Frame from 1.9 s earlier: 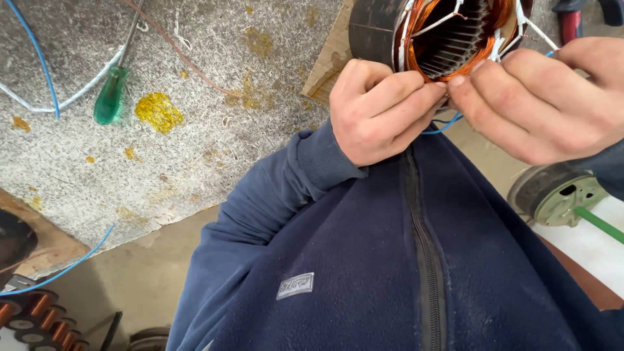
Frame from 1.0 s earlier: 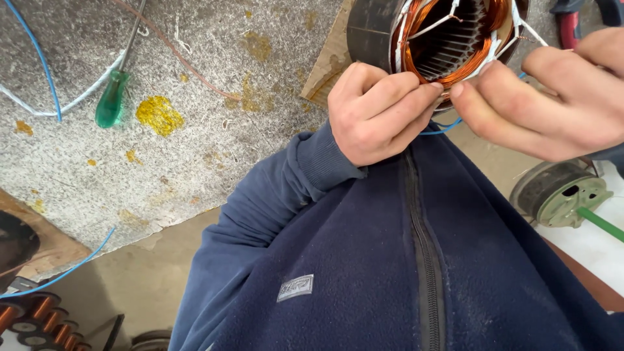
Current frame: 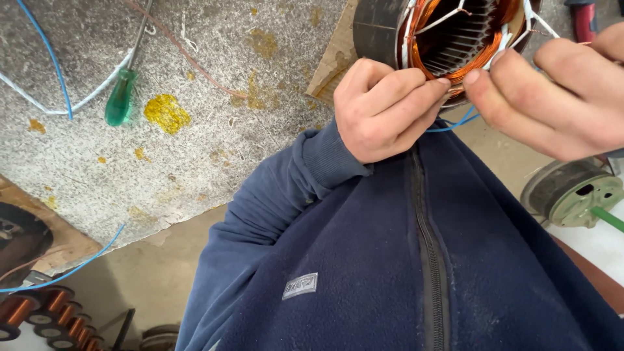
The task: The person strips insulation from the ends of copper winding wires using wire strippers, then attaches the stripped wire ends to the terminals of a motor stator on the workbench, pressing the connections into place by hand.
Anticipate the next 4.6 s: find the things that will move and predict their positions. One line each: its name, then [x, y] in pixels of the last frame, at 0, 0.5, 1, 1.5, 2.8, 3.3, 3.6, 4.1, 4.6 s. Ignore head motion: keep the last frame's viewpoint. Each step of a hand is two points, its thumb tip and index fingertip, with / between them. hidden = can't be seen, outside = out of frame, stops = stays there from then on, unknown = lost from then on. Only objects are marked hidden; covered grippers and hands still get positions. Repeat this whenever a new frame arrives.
motor stator with copper windings and lead wires: [449, 37] [448, 39] [447, 43] [446, 39] [447, 45] [444, 46] [483, 27] [471, 44] [464, 50]
cutting pliers with red and dark blue handles: [595, 12] [595, 12] [595, 12] [595, 12] [595, 12] [595, 12] [595, 12] [577, 16] outside
left hand: [437, 99]/[445, 82] [437, 101]/[448, 83] [439, 101]/[448, 86] [435, 102]/[445, 85] [443, 97]/[448, 83] [444, 93]/[452, 83] [454, 97]/[467, 80] [451, 98]/[458, 85] [444, 104]/[453, 85]
right hand: [504, 81]/[477, 73] [482, 97]/[484, 76] [505, 90]/[477, 81] [511, 85]/[511, 66] [502, 76]/[477, 69] [476, 84]/[479, 78] unknown

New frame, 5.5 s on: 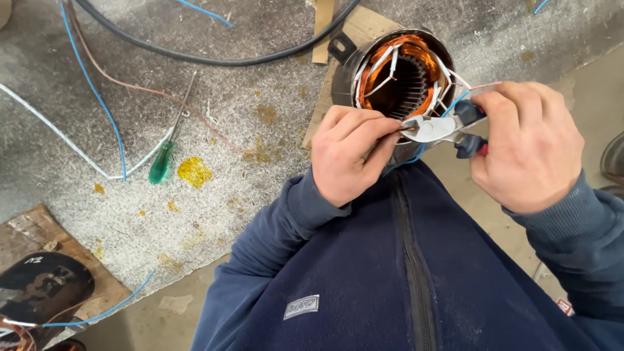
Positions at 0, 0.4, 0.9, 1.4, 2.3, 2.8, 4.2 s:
motor stator with copper windings and lead wires: [398, 86] [400, 83] [404, 86] [408, 88] [416, 88] [414, 77] [414, 81]
cutting pliers with red and dark blue handles: [454, 129] [452, 128] [444, 126] [455, 127] [570, 142] [476, 116] [458, 126]
right hand: [492, 137]/[479, 98] [484, 130]/[477, 100] [475, 122]/[474, 98] [469, 120]/[485, 99] [548, 161]/[562, 138] [518, 121]/[519, 86] [503, 115]/[500, 94]

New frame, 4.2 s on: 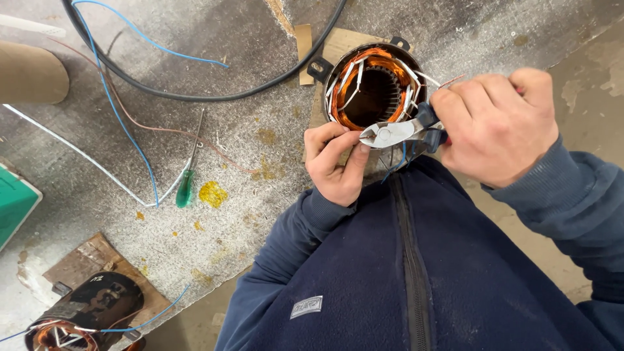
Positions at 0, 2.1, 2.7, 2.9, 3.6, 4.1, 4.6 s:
motor stator with copper windings and lead wires: [374, 96] [358, 113] [349, 112] [339, 110] [308, 111] [306, 124] [306, 124]
cutting pliers with red and dark blue handles: [414, 130] hidden hidden [478, 72] outside [424, 143] [406, 158]
left hand: [368, 141]/[359, 134] [376, 139]/[365, 131] [372, 146]/[362, 139] [360, 143]/[347, 134] [345, 149]/[336, 138] [344, 152]/[339, 146] [348, 166]/[343, 158]
right hand: [452, 115]/[442, 97] [400, 133]/[370, 135] [380, 141]/[394, 123] [463, 62]/[485, 54] [532, 38]/[539, 20] [429, 149]/[417, 135] [412, 152]/[403, 133]

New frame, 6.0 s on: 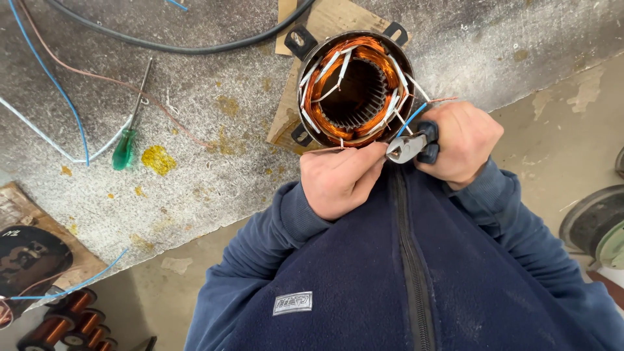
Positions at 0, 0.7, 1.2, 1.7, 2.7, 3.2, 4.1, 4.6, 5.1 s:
motor stator with copper windings and lead wires: [355, 91] [355, 91] [355, 91] [355, 91] [355, 91] [355, 91] [355, 91] [339, 108] [338, 117]
cutting pliers with red and dark blue handles: [421, 144] [575, 137] [525, 48] [434, 65] [424, 64] [427, 61] [578, 4] [501, 124] [501, 124]
left hand: [382, 159]/[385, 146] [360, 155]/[354, 130] [346, 136]/[343, 124] [376, 84]/[370, 72] [381, 82]/[382, 72] [383, 81]/[383, 73] [303, 151]/[300, 137] [311, 162]/[311, 148] [325, 179]/[318, 177]
right hand: [415, 130]/[427, 118] [594, 128]/[594, 126] [508, 77]/[504, 46] [453, 65]/[437, 34] [448, 60]/[427, 32] [441, 43]/[432, 24] [559, 32]/[559, 17] [429, 106]/[430, 74] [386, 140]/[375, 132]

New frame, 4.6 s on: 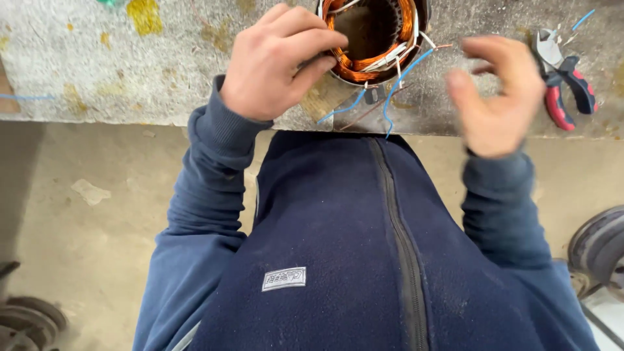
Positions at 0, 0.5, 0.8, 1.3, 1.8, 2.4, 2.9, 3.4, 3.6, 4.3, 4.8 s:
motor stator with copper windings and lead wires: [372, 31] [361, 45] [360, 52] [332, 52] stops
cutting pliers with red and dark blue handles: [561, 76] [561, 76] [561, 76] [561, 76] [561, 76] [512, 76] [414, 98] [362, 85] stops
left hand: [323, 58]/[336, 36] [328, 83]/[325, 71] [318, 80]/[314, 71] [309, 97]/[306, 80] [354, 150]/[358, 115] [357, 91]/[348, 60] [346, 76]/[343, 60] [351, 74]/[346, 65] [351, 75]/[347, 65] [353, 78]/[346, 70] [350, 80]/[345, 70]
right hand: [462, 70]/[477, 42] [421, 64]/[418, 47] [441, 85]/[430, 72] [429, 93]/[433, 79] [478, 82]/[480, 67] [506, 96]/[559, 64] [435, 101]/[436, 83] [419, 78]/[403, 43] [417, 76]/[402, 40] [419, 77]/[404, 47] [421, 75]/[409, 48]

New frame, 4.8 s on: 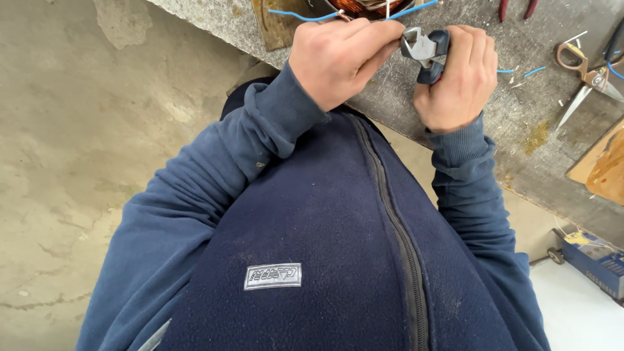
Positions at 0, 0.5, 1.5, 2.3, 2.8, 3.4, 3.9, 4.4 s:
cutting pliers with red and dark blue handles: [429, 53] [431, 53] [438, 61] [420, 69] stops
left hand: [394, 43]/[399, 28] [393, 45]/[397, 30] [398, 94]/[395, 37] [410, 39]/[410, 28] [409, 43]/[410, 32] stops
right hand: [442, 70]/[449, 36] [446, 67]/[451, 24] [439, 83]/[434, 59] [432, 88]/[434, 58] [432, 87]/[433, 50] [431, 88]/[428, 55] [430, 89]/[427, 59] [429, 92]/[430, 66]

